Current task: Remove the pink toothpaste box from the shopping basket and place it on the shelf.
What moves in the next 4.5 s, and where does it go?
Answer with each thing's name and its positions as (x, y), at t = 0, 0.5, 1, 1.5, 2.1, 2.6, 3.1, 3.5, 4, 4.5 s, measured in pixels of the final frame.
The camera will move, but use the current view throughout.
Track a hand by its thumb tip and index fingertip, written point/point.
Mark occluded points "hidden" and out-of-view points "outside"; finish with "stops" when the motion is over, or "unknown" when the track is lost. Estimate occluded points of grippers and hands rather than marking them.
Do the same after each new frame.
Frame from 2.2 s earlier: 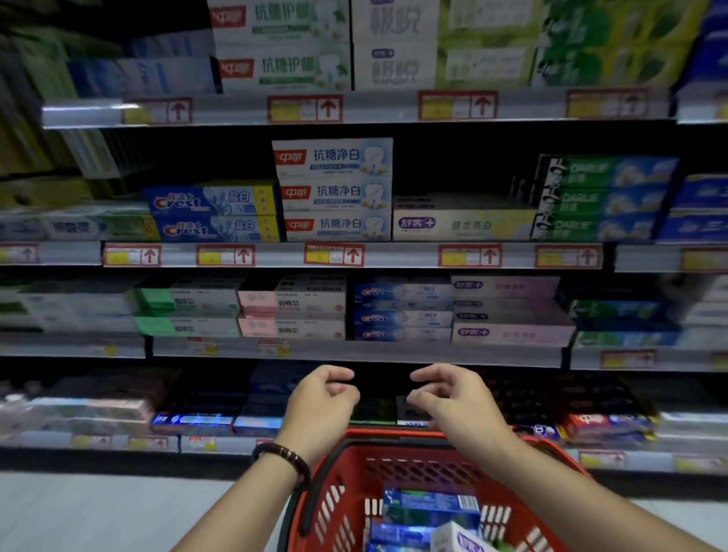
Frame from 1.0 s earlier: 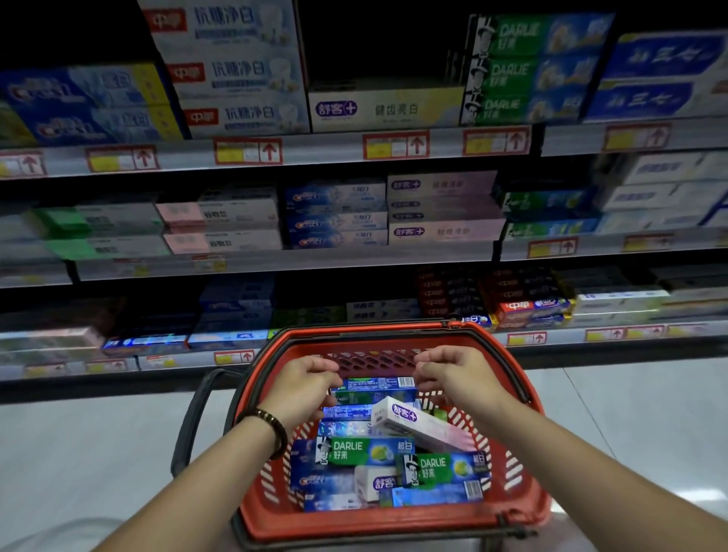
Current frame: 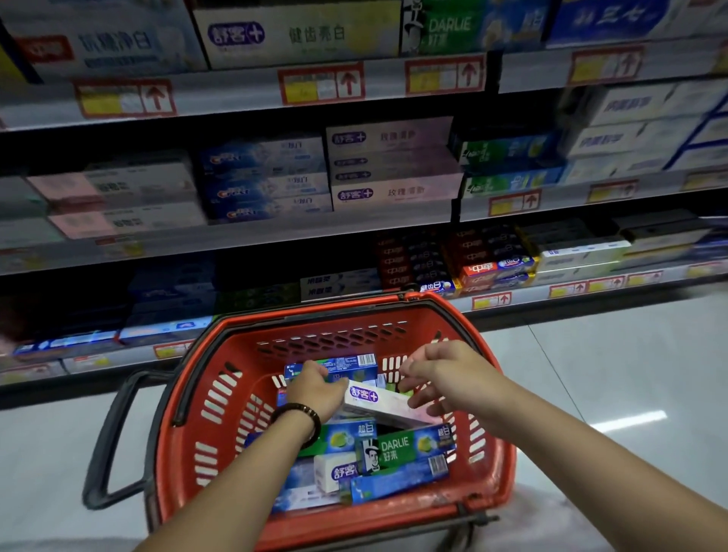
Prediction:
pink and white toothpaste box: (389, 406) (390, 406) (379, 398) (357, 376) (330, 338) (325, 321) (326, 302) (329, 286) (334, 268) (351, 257)
left hand: (344, 374)/(327, 375) (359, 391)/(341, 387) (345, 376)/(332, 376) (312, 354)/(304, 362) (260, 318)/(264, 336) (228, 309)/(244, 322) (227, 293)/(243, 300) (242, 305)/(240, 276) (238, 278)/(239, 265) (251, 266)/(250, 253)
right hand: (405, 365)/(404, 374) (412, 352)/(409, 361) (414, 345)/(410, 353) (408, 332)/(406, 342) (397, 331)/(413, 312) (393, 352)/(397, 316) (388, 314)/(388, 286) (393, 296)/(403, 257) (418, 261)/(413, 251) (447, 244)/(437, 242)

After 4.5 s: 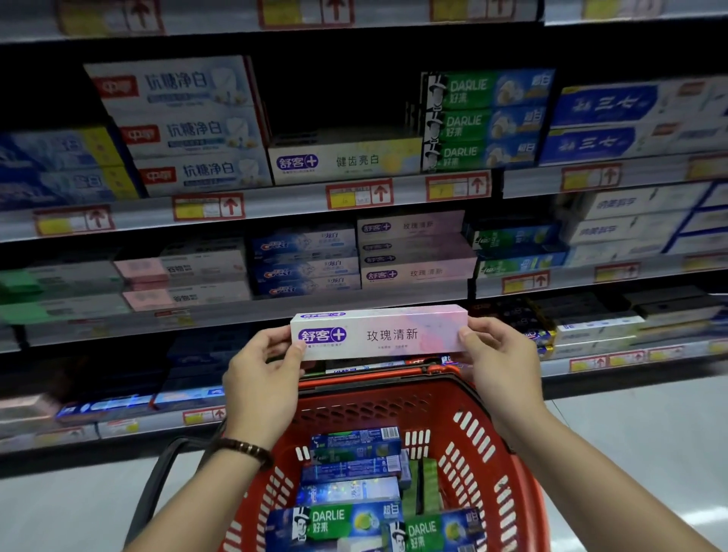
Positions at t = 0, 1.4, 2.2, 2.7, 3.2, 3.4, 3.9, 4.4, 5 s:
pink and white toothpaste box: (380, 333) (426, 256) (420, 249) (419, 243) (415, 233) stops
left hand: (297, 342)/(296, 331) (381, 273)/(367, 243) (392, 277)/(365, 252) (406, 279)/(375, 248) (412, 268)/(393, 254) (420, 266)/(386, 247) (416, 268)/(394, 258) (414, 265)/(393, 249) (398, 281)/(390, 268)
right hand: (467, 325)/(458, 323) (490, 253)/(492, 241) (482, 261)/(489, 244) (448, 259)/(459, 244) (442, 251)/(448, 240) (446, 259)/(454, 241) (438, 256)/(446, 246) (441, 255)/(451, 240) (432, 266)/(441, 249)

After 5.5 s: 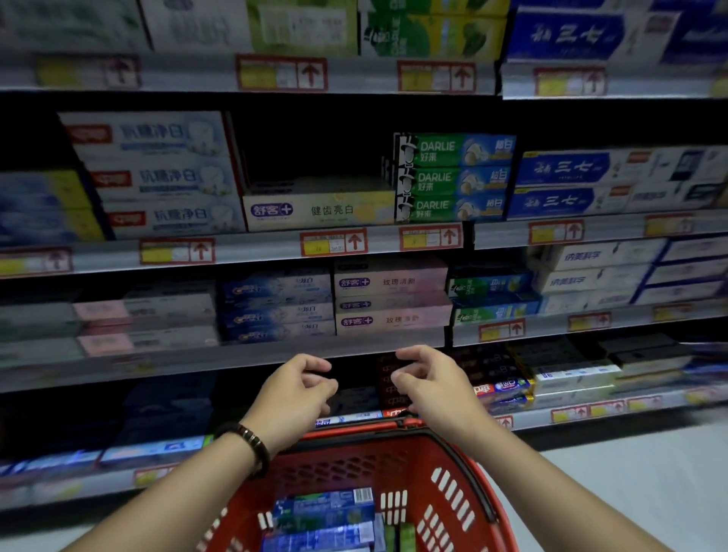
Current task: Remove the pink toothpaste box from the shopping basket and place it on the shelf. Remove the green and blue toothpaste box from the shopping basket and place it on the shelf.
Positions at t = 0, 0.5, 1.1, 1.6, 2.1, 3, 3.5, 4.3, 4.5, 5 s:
green and blue Darlie toothpaste box: hidden outside outside outside outside outside (319, 501) (337, 425) (352, 406) (360, 392)
left hand: (332, 379)/(331, 369) (262, 487)/(261, 477) outside outside outside outside (283, 529)/(296, 506) (274, 431)/(275, 415) (285, 419)/(284, 397) (290, 406)/(290, 394)
right hand: (396, 370)/(397, 352) (384, 461)/(385, 447) (376, 551)/(381, 541) outside/(383, 548) (388, 547)/(390, 543) (393, 519)/(396, 509) (385, 477)/(376, 467) (407, 422)/(401, 410) (424, 404)/(418, 390) (432, 393)/(428, 385)

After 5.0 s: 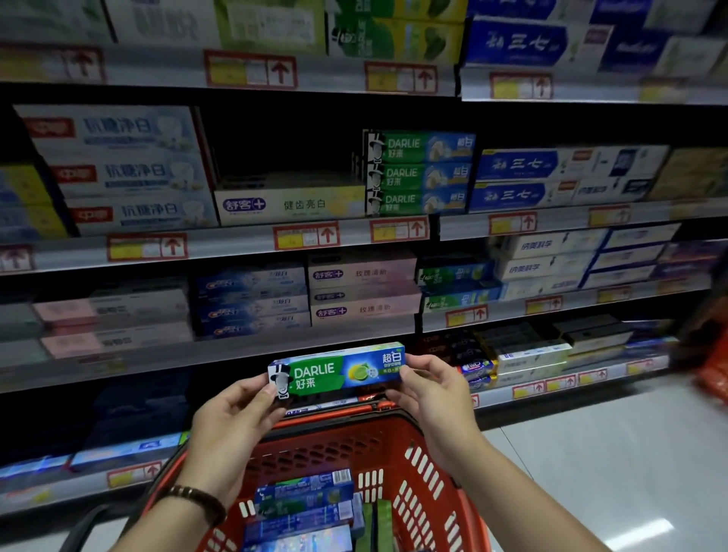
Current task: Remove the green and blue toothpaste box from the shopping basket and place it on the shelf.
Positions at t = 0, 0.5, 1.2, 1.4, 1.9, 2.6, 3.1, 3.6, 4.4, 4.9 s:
green and blue Darlie toothpaste box: (338, 372) (350, 369) (353, 367) (352, 370) (352, 374) (365, 373) (423, 347) (465, 308) (468, 285) (466, 286)
left hand: (272, 389)/(271, 379) (290, 395)/(284, 370) (290, 386)/(287, 366) (292, 398)/(284, 371) (293, 379)/(300, 398) (309, 402)/(303, 394) (370, 362)/(367, 357) (426, 330)/(419, 309) (450, 294)/(423, 272) (454, 306)/(426, 277)
right hand: (404, 372)/(401, 365) (417, 371)/(412, 365) (417, 366)/(414, 349) (417, 372)/(414, 354) (418, 356)/(407, 366) (432, 351)/(424, 357) (488, 337)/(483, 338) (512, 303)/(516, 297) (503, 277)/(512, 268) (492, 276)/(505, 271)

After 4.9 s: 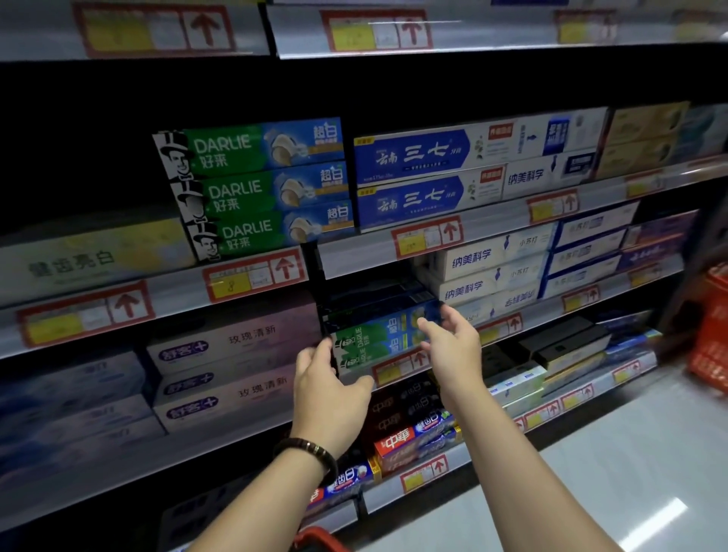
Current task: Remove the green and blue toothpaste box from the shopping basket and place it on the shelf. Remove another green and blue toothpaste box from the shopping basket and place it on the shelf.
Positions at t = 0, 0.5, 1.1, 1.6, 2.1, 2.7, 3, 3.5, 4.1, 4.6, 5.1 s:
left hand: (366, 368)/(325, 330) (376, 366)/(331, 330) (357, 369)/(324, 333) (283, 411)/(272, 386) outside/(122, 526) outside outside outside outside outside outside
right hand: (417, 312)/(437, 299) (406, 320)/(433, 304) (401, 332)/(419, 317) (370, 360)/(380, 344) (299, 487)/(304, 452) outside outside outside outside outside outside

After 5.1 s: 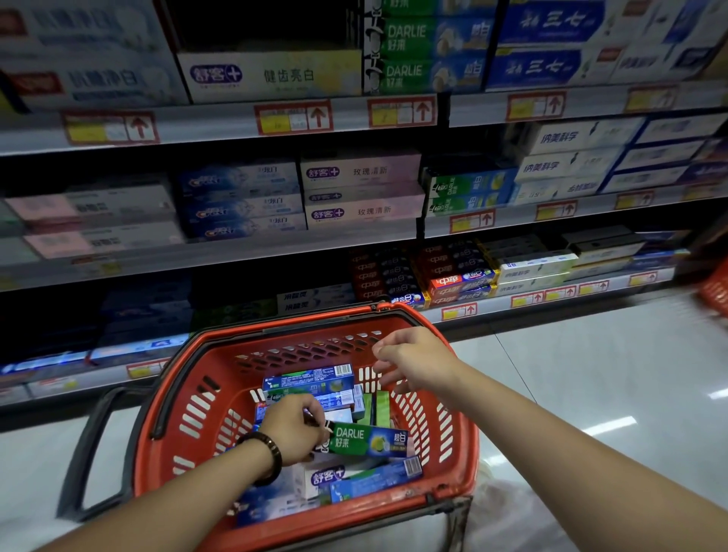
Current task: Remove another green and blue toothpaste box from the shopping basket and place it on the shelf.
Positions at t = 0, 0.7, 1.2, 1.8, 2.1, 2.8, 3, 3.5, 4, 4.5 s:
green and blue Darlie toothpaste box: (359, 439) (336, 392) (325, 355) (325, 324) (324, 316) (332, 292) (337, 285) (354, 279) stops
left hand: (320, 434)/(320, 429) (288, 388)/(276, 376) (271, 363)/(257, 351) (268, 331)/(254, 323) (266, 320)/(259, 316) (275, 307)/(267, 299) (285, 310)/(275, 291) (302, 316)/(288, 288) (294, 292)/(294, 288) (300, 289)/(297, 294)
right hand: (378, 347)/(374, 352) (389, 346)/(386, 351) (387, 347)/(392, 340) (392, 323)/(386, 320) (394, 315)/(391, 311) (407, 292)/(405, 294) (408, 290)/(411, 289) (425, 283)/(426, 281) (425, 277)/(419, 270) (423, 259)/(421, 281)

